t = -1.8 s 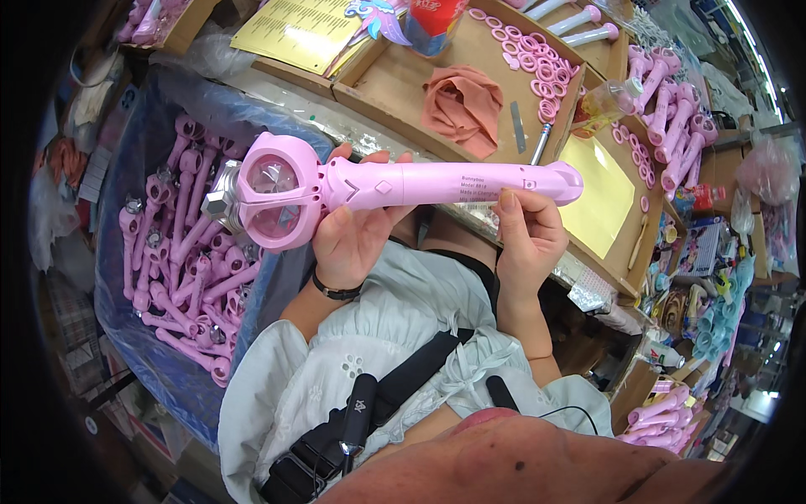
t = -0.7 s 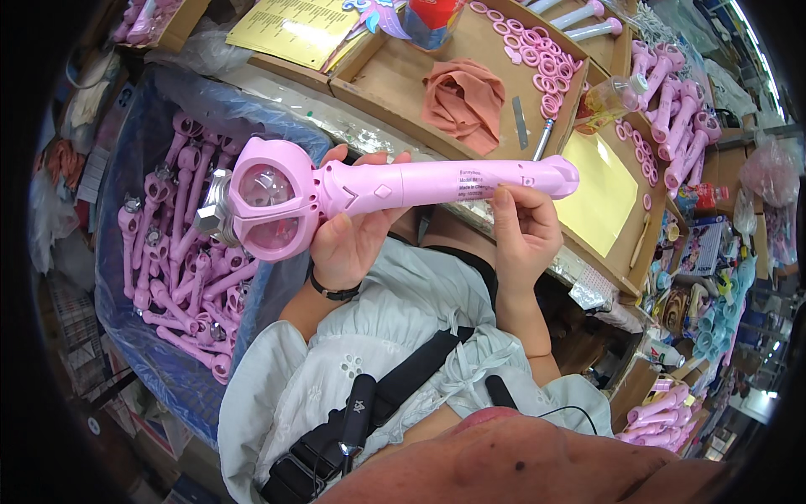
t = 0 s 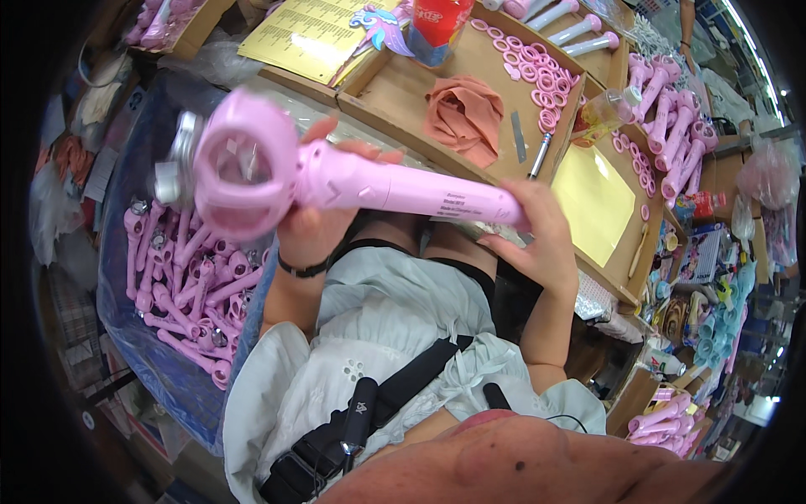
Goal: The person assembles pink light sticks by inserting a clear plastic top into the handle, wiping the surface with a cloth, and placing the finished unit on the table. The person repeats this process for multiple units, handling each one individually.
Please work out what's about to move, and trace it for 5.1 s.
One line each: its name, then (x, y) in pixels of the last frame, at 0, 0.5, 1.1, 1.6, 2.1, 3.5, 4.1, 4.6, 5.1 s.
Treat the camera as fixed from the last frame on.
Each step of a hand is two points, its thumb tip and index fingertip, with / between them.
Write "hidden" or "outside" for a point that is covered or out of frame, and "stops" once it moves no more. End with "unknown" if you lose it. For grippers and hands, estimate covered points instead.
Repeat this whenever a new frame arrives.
pink light stick with silver crown: (346, 180) (421, 88) (432, 99) (415, 120) (401, 150) (653, 109) stops
mostly empty yellow sticker sheet: (594, 202) (594, 202) (594, 202) (594, 202) (594, 202) (594, 202) (588, 200) (644, 194) (551, 209)
left hand: (305, 215)/(334, 113) (414, 144)/(408, 99) (465, 203)/(445, 155) (440, 151)/(429, 135) (339, 117)/(401, 95) (434, 237)/(439, 226) (429, 253)/(435, 240) (451, 224)/(463, 216) (483, 241)/(497, 214)
right hand: (490, 228)/(513, 184) (417, 235)/(434, 202) (424, 237)/(439, 207) (415, 255)/(429, 226) (424, 273)/(437, 244) (580, 131)/(611, 110) (597, 174)/(607, 168) (648, 219)/(650, 209) (519, 283)/(552, 250)

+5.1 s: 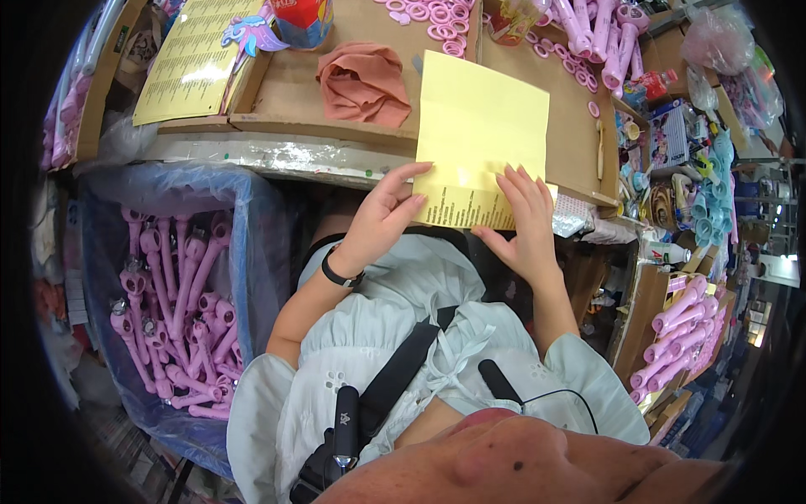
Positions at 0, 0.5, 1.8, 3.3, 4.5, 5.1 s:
mostly empty yellow sticker sheet: (482, 141) (458, 138) (524, 105) (533, 115) (520, 81) (525, 91)
clear drink bottle with white cap: (514, 18) (514, 18) (514, 18) (652, 130) (590, 115) (590, 115)
left hand: (423, 200)/(429, 167) (405, 222)/(401, 166) (490, 127)/(478, 120) (510, 136)/(518, 132) (510, 149)/(525, 135) (202, 342)/(201, 343)
right hand: (480, 228)/(501, 183) (471, 215)/(478, 186) (565, 144)/(563, 141) (649, 129)/(685, 136) (589, 114)/(631, 114) (500, 62)/(505, 47)

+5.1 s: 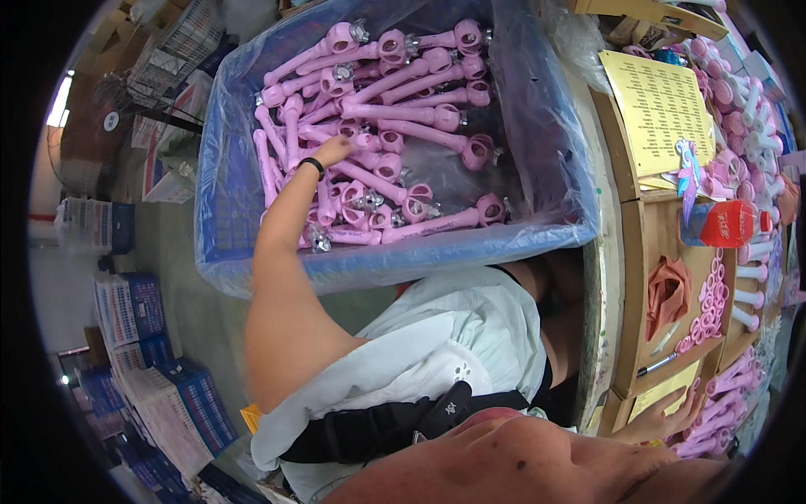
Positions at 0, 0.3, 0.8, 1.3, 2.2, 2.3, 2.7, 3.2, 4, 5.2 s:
pink light stick with silver crown: hidden hidden hidden (275, 110) (667, 351) (663, 364) (667, 361) (661, 376) (653, 327) (646, 279)
salmon-orange cloth: (667, 295) (667, 295) (667, 295) (738, 339) (683, 357) (693, 354) (679, 360) (672, 375) (587, 364) (587, 355)
left hand: (352, 146)/(349, 142) (303, 161)/(290, 161) (283, 116)/(285, 120) (300, 164)/(321, 138) (572, 368)/(587, 345) (568, 387)/(579, 370) (586, 360)/(603, 340) (579, 356)/(606, 338) (688, 331)/(702, 263) (678, 264)/(676, 276)
right hand: (686, 393)/(695, 391) (675, 432)/(686, 428) (678, 323)/(687, 320) (743, 371)/(747, 364) (700, 350)/(704, 327) (705, 360)/(710, 332) (701, 366)/(701, 343) (679, 373)/(680, 353) (552, 365)/(566, 356) (544, 362)/(553, 352)

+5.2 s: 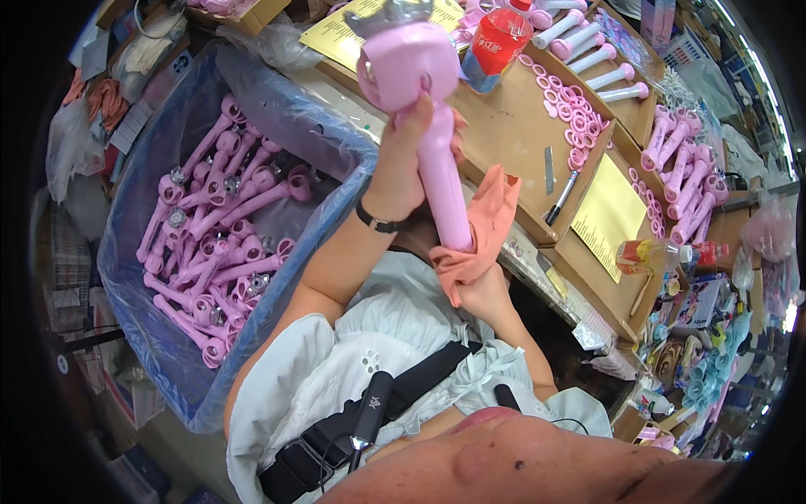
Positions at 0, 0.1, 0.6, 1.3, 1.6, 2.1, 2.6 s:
pink light stick with silver crown: (435, 145) (429, 147) (478, 144) (540, 124) (407, 137) (412, 140) (471, 195)
salmon-orange cloth: (480, 246) (483, 253) (502, 272) (538, 271) (495, 269) (494, 243) (564, 194)
left hand: (414, 107)/(453, 117) (402, 96)/(442, 107) (402, 120)/(435, 102) (413, 197)/(415, 171) (375, 99)/(415, 98) (381, 102)/(435, 117) (476, 218)/(460, 161)
right hand: (442, 283)/(442, 269) (448, 290)/(451, 263) (500, 296)/(477, 255) (511, 275)/(517, 238) (457, 260)/(469, 236) (495, 240)/(480, 224) (546, 161)/(546, 146)

